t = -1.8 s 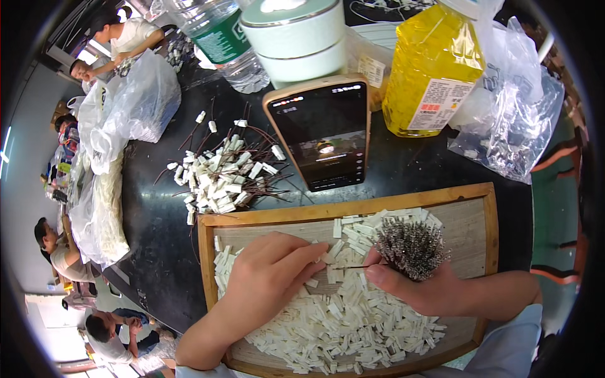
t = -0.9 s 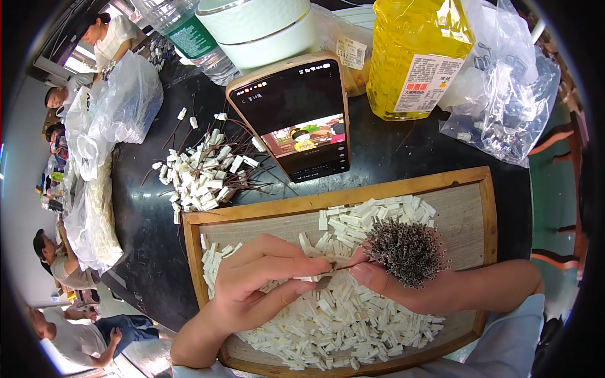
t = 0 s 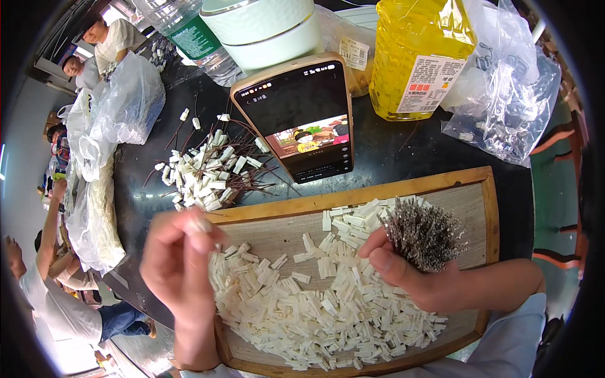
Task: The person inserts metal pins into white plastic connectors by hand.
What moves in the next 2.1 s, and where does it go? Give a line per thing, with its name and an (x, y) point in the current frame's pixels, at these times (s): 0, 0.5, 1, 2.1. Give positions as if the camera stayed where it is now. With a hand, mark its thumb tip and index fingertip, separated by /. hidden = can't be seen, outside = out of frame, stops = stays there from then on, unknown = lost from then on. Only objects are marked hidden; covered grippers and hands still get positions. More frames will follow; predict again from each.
bundle of brown wires with metal pins: (423, 236) (404, 243) (405, 234) (392, 264)
left hand: (209, 239)/(198, 218) (302, 257)/(307, 248) (291, 250)/(300, 235) (321, 292)/(338, 276)
right hand: (368, 264)/(361, 252) (363, 272)/(358, 266) (364, 268)/(363, 265) (357, 294)/(346, 271)

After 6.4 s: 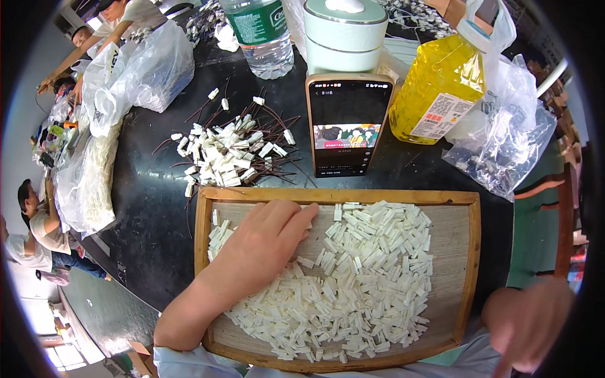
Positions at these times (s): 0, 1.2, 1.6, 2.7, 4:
bundle of brown wires with metal pins: hidden (419, 243) (411, 239) (410, 245) (408, 237)
white plastic connector: hidden (342, 244) (341, 246) (353, 259) hidden
left hand: (304, 237)/(314, 222) (331, 251)/(336, 233) (330, 254)/(335, 237) (342, 270)/(342, 258) (302, 243)/(308, 223)

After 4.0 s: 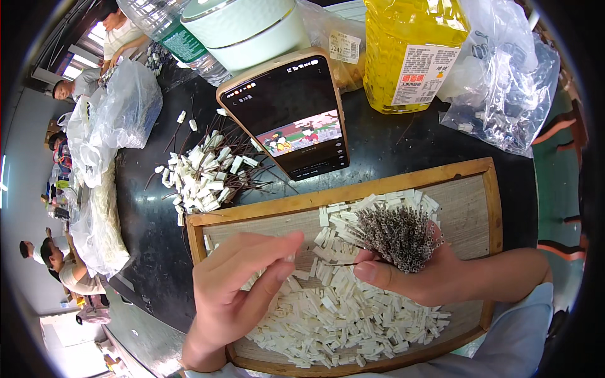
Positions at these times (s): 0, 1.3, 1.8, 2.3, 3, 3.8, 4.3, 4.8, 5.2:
bundle of brown wires with metal pins: (399, 237) (384, 233) (391, 235) (392, 239) (401, 242) (391, 231) (394, 232) (387, 239) (388, 245)
white plastic connector: hidden hidden hidden (298, 243) (304, 276) (191, 208) hidden hidden hidden
white plastic connector: hidden hidden hidden hidden hidden hidden hidden (311, 261) (327, 276)
left hand: (280, 262)/(278, 243) (308, 252)/(322, 227) (300, 252)/(311, 227) (286, 255)/(292, 237) (302, 288)/(292, 284) (198, 219)/(191, 237) (298, 256)/(302, 243) (299, 260)/(304, 246) (317, 289)/(310, 288)
right hand: (359, 275)/(356, 264) (357, 263)/(346, 252) (360, 266)/(351, 256) (359, 273)/(352, 261) (359, 276)/(350, 265) (359, 265)/(348, 244) (361, 263)/(355, 258) (358, 275)/(352, 262) (360, 281)/(350, 266)

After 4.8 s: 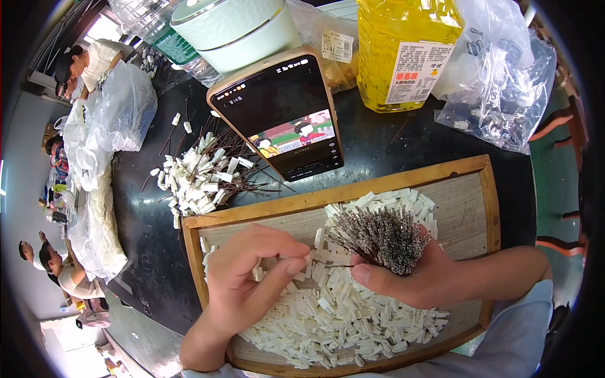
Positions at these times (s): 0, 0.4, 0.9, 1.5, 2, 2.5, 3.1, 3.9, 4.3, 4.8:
bundle of brown wires with metal pins: (383, 239) (384, 245) (385, 232) (381, 231) (387, 244) (390, 245) (389, 240) (390, 262) (389, 249) (396, 258)
white plastic connector: (306, 262) (323, 277) hidden hidden hidden hidden hidden hidden hidden hidden
white plastic connector: hidden hidden hidden (306, 239) (302, 263) (328, 273) (338, 266) (327, 279) stops
left hand: (294, 262)/(299, 247) (313, 290)/(305, 290) (204, 213)/(204, 205) (297, 253)/(305, 234) (295, 270)/(305, 247) (316, 283)/(315, 272) (326, 282)/(328, 274) (322, 280)/(318, 266) (327, 287)/(321, 268) (327, 290)/(313, 271)
right hand: (354, 276)/(348, 263) (356, 282)/(346, 267) (354, 269)/(343, 262) (353, 264)/(350, 261) (350, 279)/(346, 271) (352, 269)/(345, 259) (360, 264)/(351, 254) (363, 294)/(346, 266) (353, 284)/(343, 259) (361, 291)/(348, 262)

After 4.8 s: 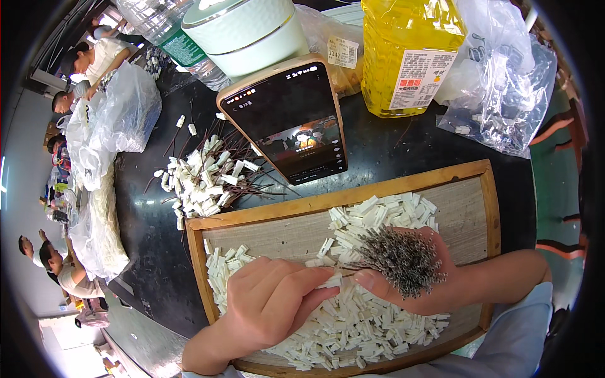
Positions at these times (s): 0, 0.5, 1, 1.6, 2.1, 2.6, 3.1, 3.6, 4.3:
bundle of brown wires with metal pins: (400, 262) (425, 232) (409, 242) (407, 254) (400, 262) (398, 248) (408, 229) (406, 242) (407, 233)
white plastic connector: (331, 281) (280, 261) hidden hidden hidden hidden hidden hidden hidden
white plastic connector: hidden hidden hidden (315, 272) (334, 277) (257, 252) hidden hidden hidden
white plastic connector: hidden hidden hidden hidden hidden hidden hidden (300, 268) (326, 275)
left hand: (331, 293)/(319, 275) (284, 265)/(273, 253) (307, 271)/(313, 255) (307, 282)/(311, 258) (325, 289)/(325, 268) (256, 259)/(257, 237) (321, 260)/(322, 240) (308, 287)/(297, 256) (320, 286)/(318, 273)
right hand: (366, 294)/(353, 265) (368, 264)/(367, 260) (365, 271)/(360, 265) (359, 283)/(354, 268) (365, 291)/(353, 274) (358, 282)/(344, 264) (368, 258)/(365, 263) (363, 277)/(358, 269) (362, 271)/(359, 261)

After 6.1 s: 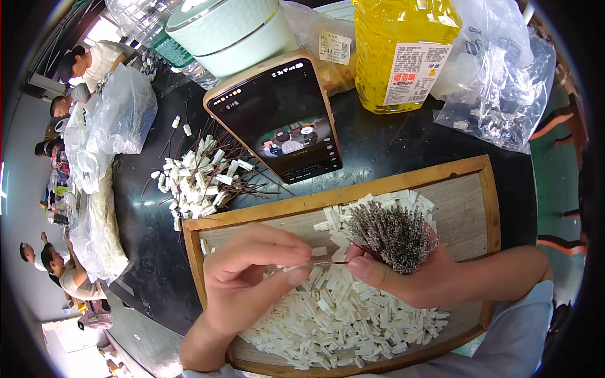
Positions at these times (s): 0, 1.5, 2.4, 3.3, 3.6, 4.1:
bundle of brown wires with metal pins: (392, 236) (386, 234) (381, 249) (393, 231) (392, 237) (380, 248)
white plastic connector: (319, 251) (319, 251) (319, 251) (298, 257) (312, 267) hidden
left hand: (301, 266)/(302, 244) (304, 245)/(307, 230) (320, 286)/(325, 275) (302, 269)/(300, 245) (313, 275)/(316, 253) (298, 272)/(301, 261)
right hand: (353, 265)/(348, 262) (353, 268)/(350, 261) (352, 281)/(344, 265) (355, 264)/(354, 260) (352, 272)/(351, 265) (350, 281)/(340, 259)

